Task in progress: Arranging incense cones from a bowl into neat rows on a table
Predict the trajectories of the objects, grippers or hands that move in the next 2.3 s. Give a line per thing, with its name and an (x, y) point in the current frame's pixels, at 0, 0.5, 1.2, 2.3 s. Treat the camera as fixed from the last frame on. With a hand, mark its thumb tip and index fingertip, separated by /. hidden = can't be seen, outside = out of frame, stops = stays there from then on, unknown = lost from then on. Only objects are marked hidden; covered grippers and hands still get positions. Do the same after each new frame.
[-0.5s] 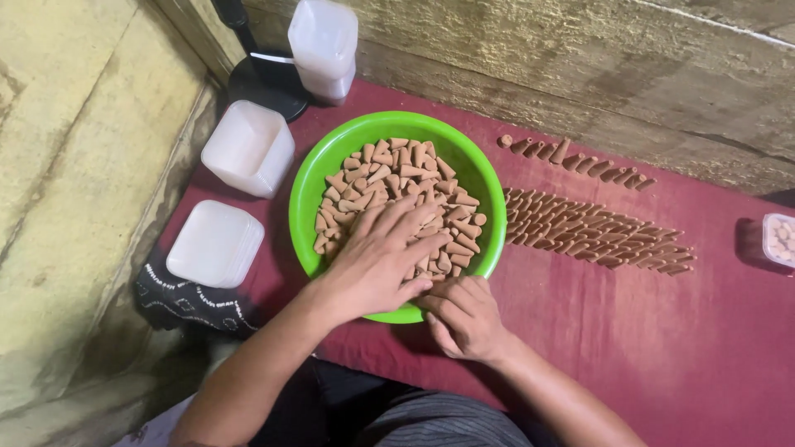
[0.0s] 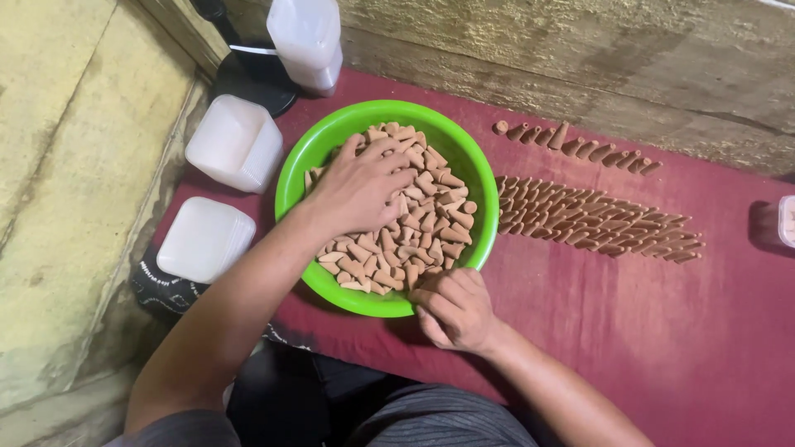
left hand: (397, 203)/(408, 184) (400, 185)/(403, 158) (407, 192)/(405, 171) (411, 167)/(407, 160)
right hand: (418, 309)/(412, 296) (419, 312)/(411, 295) (419, 310)/(411, 294) (428, 288)/(420, 281)

